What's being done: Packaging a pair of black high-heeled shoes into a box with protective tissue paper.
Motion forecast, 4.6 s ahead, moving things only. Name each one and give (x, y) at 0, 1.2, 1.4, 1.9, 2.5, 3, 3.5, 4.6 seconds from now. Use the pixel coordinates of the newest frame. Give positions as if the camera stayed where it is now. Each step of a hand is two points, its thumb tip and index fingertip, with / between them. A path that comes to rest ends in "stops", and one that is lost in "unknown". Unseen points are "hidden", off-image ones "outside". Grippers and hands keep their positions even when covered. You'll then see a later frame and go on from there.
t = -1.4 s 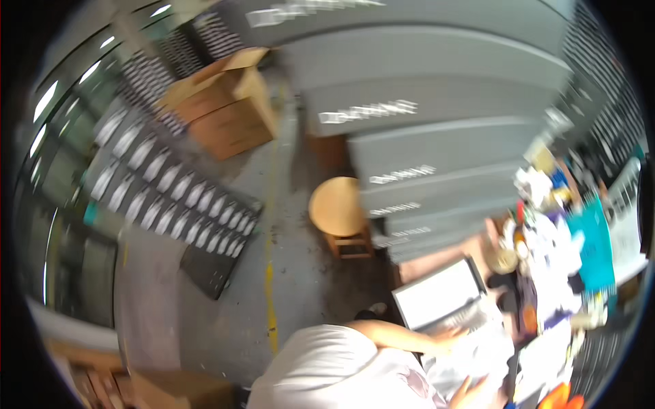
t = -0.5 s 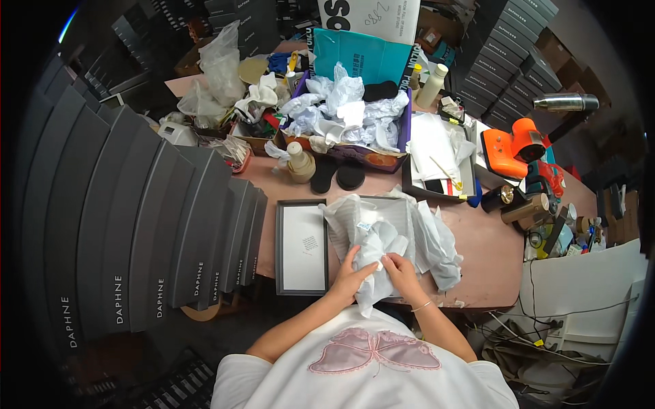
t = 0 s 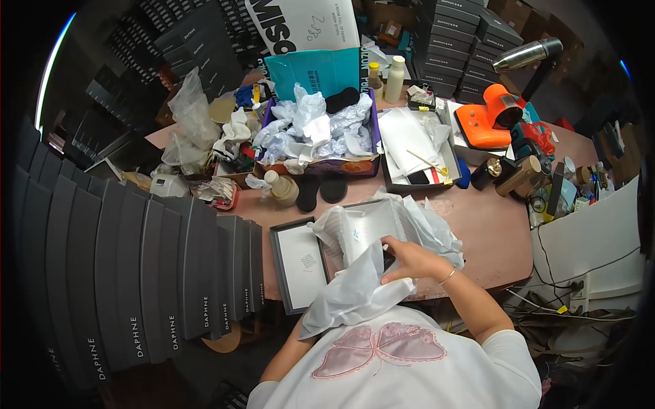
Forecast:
black high-heeled shoe: (377, 264) (350, 266) (346, 268) (340, 271) (343, 277) (338, 272) (324, 283) (329, 284)
white shoe dust bag: (350, 292) (295, 243) stops
crumpled tissue paper ball: hidden (353, 253) (362, 251) (361, 223) stops
white toe insert: hidden hidden hidden (342, 260) (344, 259) (377, 225) (377, 225) (378, 215)
left hand: (353, 294)/(358, 281) (365, 290)/(350, 262) (347, 279)/(343, 264) (348, 293)/(340, 275) (346, 292)/(342, 275) (349, 291)/(335, 268) (302, 238)/(309, 236) (340, 296)/(328, 281)
right hand: (383, 283)/(377, 241) (353, 255)/(363, 253) (372, 251)/(375, 253) (349, 263)/(353, 260) (356, 269)/(357, 264) (327, 277)/(330, 260) (299, 276)/(314, 272) (379, 226)/(380, 223)

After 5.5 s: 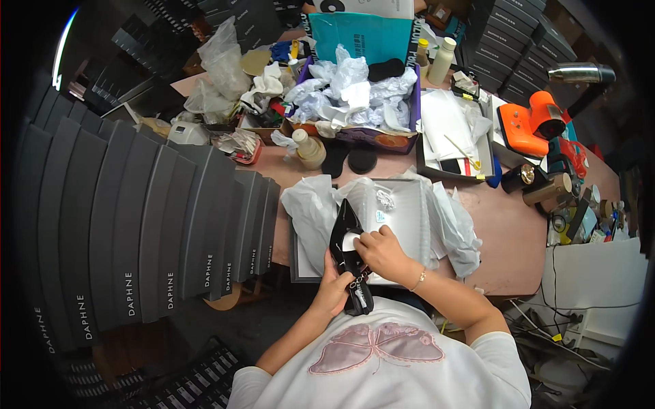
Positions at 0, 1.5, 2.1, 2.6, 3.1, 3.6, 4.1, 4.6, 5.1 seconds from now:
black high-heeled shoe: (349, 258) (354, 253) (351, 246) (350, 253) (356, 250) (360, 248) (356, 249) (365, 247) (308, 224)
crumpled tissue paper ball: (385, 198) (386, 197) (355, 230) (393, 214) (358, 237) (362, 234) (362, 233) (370, 232) hidden
left hand: (353, 274)/(339, 241) (355, 273)/(339, 246) (358, 263)/(340, 236) (353, 270)/(338, 244) (359, 267)/(346, 239) (363, 268)/(352, 240) (363, 274)/(351, 244) (369, 268)/(353, 237) (387, 253)/(383, 233)
right hand: (365, 255)/(363, 246) (384, 205)/(383, 187) (360, 236)/(363, 226) (389, 231)/(390, 212) (362, 246)/(359, 234) (361, 247)/(372, 228) (354, 240)/(369, 202) (373, 241)/(378, 234) (460, 242)/(470, 225)

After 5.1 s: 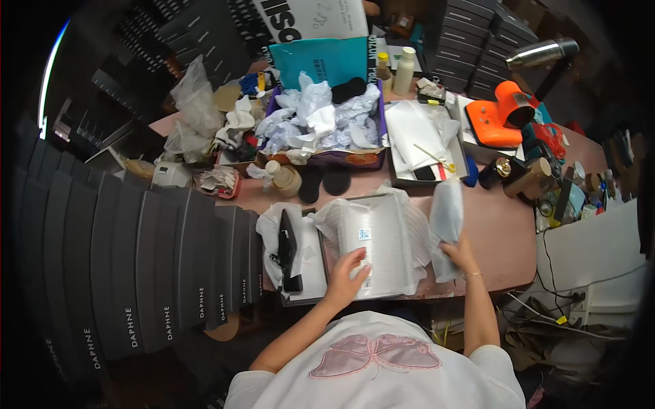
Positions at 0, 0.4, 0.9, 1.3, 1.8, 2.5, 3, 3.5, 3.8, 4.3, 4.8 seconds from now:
black high-heeled shoe: hidden hidden (383, 259) (409, 219) (354, 264) (346, 277) (346, 277) (350, 274) (351, 272) (341, 273) (351, 270)
white shoe dust bag: (445, 227) (373, 231) (330, 246) (350, 240) (339, 229) stops
crumpled tissue paper ball: hidden hidden hidden (398, 206) (358, 252) (372, 221) stops
left hand: (368, 268)/(362, 249) (339, 234)/(349, 225) (279, 235)/(294, 225) (390, 266)/(393, 254) (361, 292)/(360, 264) (349, 298)/(342, 276) (351, 297)/(343, 275) (353, 296)/(346, 273) (353, 294)/(344, 272) (346, 297)/(335, 273) (357, 286)/(348, 269)
right hand: (444, 245)/(451, 228) (391, 262)/(375, 242) (379, 278)/(378, 254) (413, 259)/(427, 241) (361, 266)/(357, 249) (352, 264)/(352, 258) (350, 268)/(349, 265) (355, 266)/(353, 260) (361, 268)/(358, 260) (350, 265)/(354, 248) (337, 246)/(336, 253)

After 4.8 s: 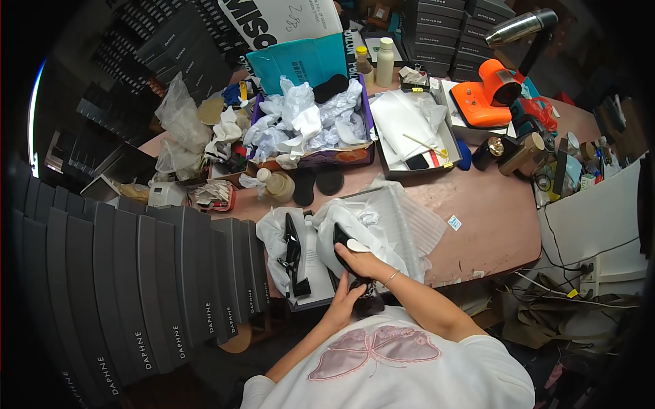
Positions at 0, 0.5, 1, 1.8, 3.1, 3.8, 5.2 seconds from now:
black high-heeled shoe: (353, 268) (345, 281) (347, 269) (340, 271) (351, 271) (357, 271) (360, 267)
crumpled tissue paper ball: (368, 217) (368, 217) (368, 217) (368, 217) (368, 217) (368, 217) (374, 244)
white toe insert: (357, 245) (345, 257) (372, 232) (372, 232) (348, 256) hidden (357, 250)
left hand: (361, 284)/(351, 267) (321, 238)/(326, 238) (324, 228)/(335, 232) (318, 266)/(344, 262) (353, 281)/(364, 278) (365, 282)/(369, 273) (367, 276)/(372, 271)
right hand: (337, 246)/(337, 253) (326, 263)/(326, 267) (338, 278)/(345, 260) (344, 294)/(342, 276) (360, 249)/(363, 243) (362, 261)/(352, 253) (380, 256)/(370, 236)

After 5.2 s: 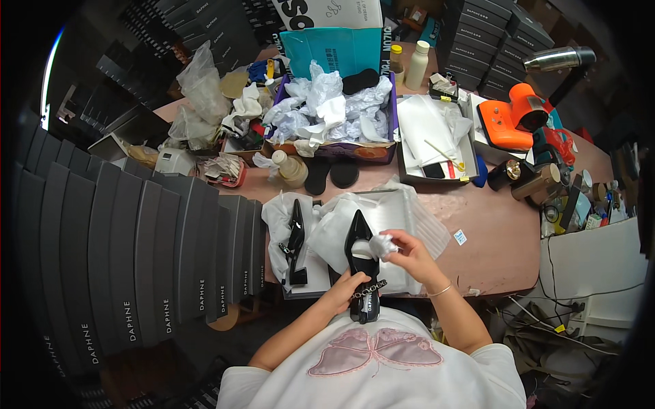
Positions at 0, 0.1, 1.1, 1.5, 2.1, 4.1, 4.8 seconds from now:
black high-heeled shoe: (296, 241) (296, 241) (296, 241) (296, 241) (296, 241) (339, 244) (337, 235)
black high-heeled shoe: (362, 266) (364, 266) (373, 262) (373, 264) (376, 246) (388, 236) (380, 246)
crumpled tissue paper ball: hidden hidden hidden hidden hidden (341, 224) (337, 206)
crumpled tissue paper ball: (382, 245) (370, 264) (378, 249) (376, 253) (374, 233) (385, 219) (376, 229)
left hand: (367, 276)/(373, 271) (369, 276)/(375, 270) (375, 281)/(382, 269) (372, 255)/(363, 218) (364, 263)/(366, 246) (326, 270)/(333, 262) (327, 265)/(324, 244)
right hand: (385, 259)/(379, 237) (376, 274)/(368, 255) (377, 260)/(385, 218) (383, 262)/(387, 223) (379, 240)/(385, 216) (389, 255)/(401, 234) (397, 267)/(397, 232)

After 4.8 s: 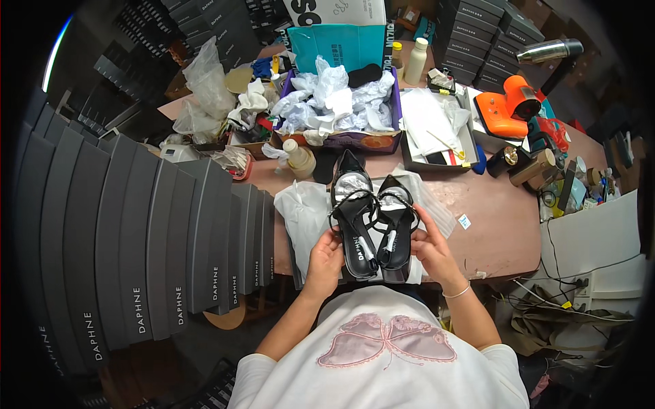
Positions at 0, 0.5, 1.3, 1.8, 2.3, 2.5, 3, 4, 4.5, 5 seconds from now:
black high-heeled shoe: (354, 215) (343, 253) (367, 253) (340, 251) (331, 255) (326, 249) (333, 238) (330, 251) (303, 230) (310, 240)
black high-heeled shoe: (395, 225) (381, 240) (403, 236) (385, 235) stops
crumpled tissue paper ball: (353, 187) hidden hidden hidden hidden hidden hidden hidden hidden (304, 254)
crumpled tissue paper ball: (393, 204) hidden hidden (388, 228) (391, 223) stops
black oblong sponge: (324, 167) (324, 167) (324, 167) (324, 167) (323, 167) (323, 162) (331, 196) (344, 228) (410, 218) (410, 251)
left hand: (346, 245)/(342, 224) (322, 245)/(337, 214) (347, 252)/(363, 219) (339, 253)/(333, 233) (331, 251)/(329, 235) (325, 244)/(320, 227) (323, 246)/(314, 220) (337, 244)/(333, 223) (313, 222)/(299, 206) (389, 257)/(382, 228)
right hand: (415, 242)/(412, 208) (381, 240)/(370, 217) (403, 234)/(387, 220) (390, 255)/(382, 248) (330, 184)/(327, 181) (336, 171)/(330, 159) (351, 204)/(335, 188) (361, 239)/(350, 228) (404, 220)/(401, 205) (412, 251)/(412, 240)

